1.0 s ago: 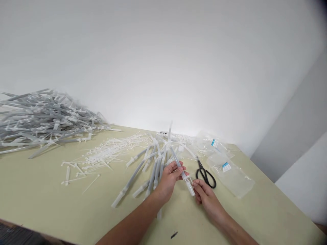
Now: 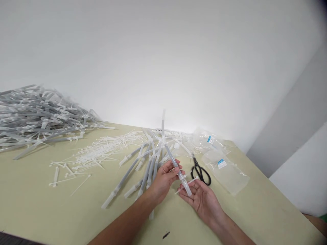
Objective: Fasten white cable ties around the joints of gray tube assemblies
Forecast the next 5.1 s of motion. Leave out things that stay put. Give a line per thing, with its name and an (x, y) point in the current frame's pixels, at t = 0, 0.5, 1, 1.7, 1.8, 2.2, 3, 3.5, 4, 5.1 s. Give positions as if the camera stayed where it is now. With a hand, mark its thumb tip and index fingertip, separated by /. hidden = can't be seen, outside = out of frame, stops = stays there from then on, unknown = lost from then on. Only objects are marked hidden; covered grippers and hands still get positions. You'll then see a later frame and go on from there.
gray Y-shaped tube assembly: (167, 148) (169, 149) (171, 150) (180, 149) (180, 149) (176, 148) (170, 150) (171, 151) (171, 150) (175, 149)
white cable tie: (187, 185) (182, 191) (184, 195) (194, 188) (195, 190) (192, 191) (192, 189) stops
left hand: (180, 168)/(180, 164) (181, 169)/(182, 165) (182, 171)/(184, 165) (190, 184)/(192, 183) (194, 191)/(197, 191) (191, 189)/(189, 194) (190, 188)/(192, 193) (191, 187)/(194, 193) (192, 188)/(194, 194) (190, 188)/(190, 195)
right hand: (196, 179)/(191, 186) (190, 184)/(182, 191) (190, 187)/(183, 195) (195, 182)/(192, 188) (196, 182)/(193, 188) (194, 184)/(192, 191) (194, 184)/(192, 193) (194, 184)/(194, 191) (194, 185)/(192, 190) (193, 183)/(191, 190)

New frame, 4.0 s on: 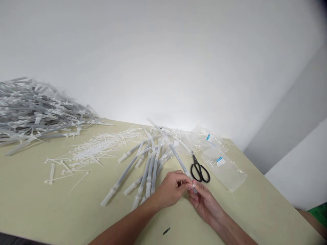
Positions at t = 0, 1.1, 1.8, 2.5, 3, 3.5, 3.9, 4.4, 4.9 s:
gray Y-shaped tube assembly: (172, 148) (175, 147) (174, 145) (172, 148) (170, 145) (176, 144) (181, 147) (177, 147) (179, 145)
left hand: (193, 185)/(195, 191) (190, 185)/(190, 192) (190, 183)/(194, 192) (189, 182)/(189, 180) (193, 178)/(191, 176) (190, 176)/(189, 172) (193, 181)/(194, 170) (191, 181)/(188, 170) (193, 182)/(192, 170)
right hand: (194, 182)/(193, 187) (194, 180)/(192, 187) (196, 181)/(193, 189) (194, 179)/(191, 187) (192, 182)/(188, 193) (196, 181)/(193, 187) (197, 178)/(199, 188) (197, 180)/(195, 186) (193, 181)/(191, 185)

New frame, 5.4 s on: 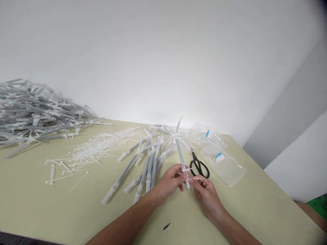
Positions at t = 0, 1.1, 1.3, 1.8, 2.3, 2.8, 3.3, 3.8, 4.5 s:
gray Y-shaped tube assembly: (178, 145) (189, 147) (201, 163) (200, 165) (197, 170) (190, 179) (190, 182) (192, 184) (186, 185)
white cable tie: (191, 180) (201, 198) (203, 229) (198, 220) (200, 232) hidden hidden hidden hidden
left hand: (190, 176)/(190, 171) (197, 194)/(201, 185) (201, 217)/(207, 211) (203, 217)/(206, 209) (195, 185)/(193, 189) (188, 174)/(187, 172) (189, 175)/(188, 174) (184, 168)/(184, 166) (182, 169)/(185, 170)
right hand: (191, 178)/(190, 185) (205, 168)/(196, 167) (203, 171)/(195, 164) (201, 171)/(197, 164) (199, 174)/(194, 167) (191, 186)/(187, 178) (191, 186)/(187, 182) (192, 185)/(188, 180) (188, 193)/(182, 185)

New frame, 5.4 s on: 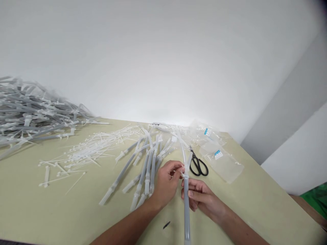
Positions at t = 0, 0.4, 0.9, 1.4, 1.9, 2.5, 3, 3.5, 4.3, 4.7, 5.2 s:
gray Y-shaped tube assembly: (186, 184) (188, 183) (192, 180) (191, 181) (191, 182) (191, 183) (193, 181) (197, 171) (194, 172) (196, 169) (193, 169)
white cable tie: hidden hidden hidden hidden hidden hidden hidden (191, 228) (186, 222) (189, 219) (191, 230)
left hand: (182, 169)/(184, 169) (182, 168)/(183, 166) (183, 169)/(184, 166) (184, 169)/(186, 170) (184, 170)/(186, 171) (185, 170)/(186, 173) (182, 163)/(186, 168) (191, 172)/(190, 171) (197, 187)/(187, 183) (200, 201)/(195, 188) (202, 206)/(197, 194)
right hand: (188, 193)/(181, 187) (190, 190)/(183, 182) (197, 187)/(188, 182) (195, 187)/(184, 180) (195, 188)/(183, 180) (194, 189)/(184, 181) (197, 186)/(185, 178) (198, 174)/(193, 166) (195, 175)/(191, 167) (197, 171)/(193, 163) (196, 172)/(193, 169)

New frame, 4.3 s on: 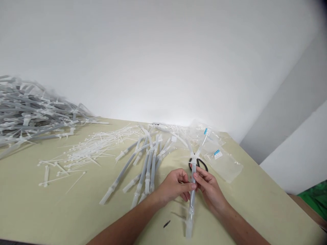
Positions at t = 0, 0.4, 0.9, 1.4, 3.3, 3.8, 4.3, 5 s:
gray Y-shaped tube assembly: (194, 171) (196, 169) (193, 169) (194, 171) (50, 133) hidden hidden hidden
white cable tie: (186, 220) (189, 217) (191, 228) (197, 230) hidden hidden hidden hidden
gray Y-shaped tube assembly: (128, 165) (128, 165) (128, 165) (128, 165) (128, 165) (128, 165) (125, 171) (132, 140)
left hand: (197, 186)/(187, 182) (200, 200)/(195, 187) (201, 205)/(197, 193) (199, 189)/(198, 192) (53, 140)/(53, 137) (44, 115)/(39, 106) (130, 155)/(128, 157) (138, 135)/(135, 133)

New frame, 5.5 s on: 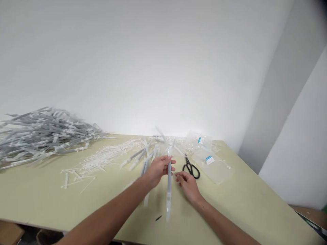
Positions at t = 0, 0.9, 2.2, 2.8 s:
gray Y-shaped tube assembly: (170, 162) (181, 181) (185, 193) (187, 190)
left hand: (172, 157)/(173, 159) (183, 172)/(180, 172) (185, 184)/(182, 177) (185, 181)/(181, 179)
right hand: (178, 175)/(175, 177) (182, 168)/(180, 172) (174, 167)/(173, 167) (185, 149)/(185, 147)

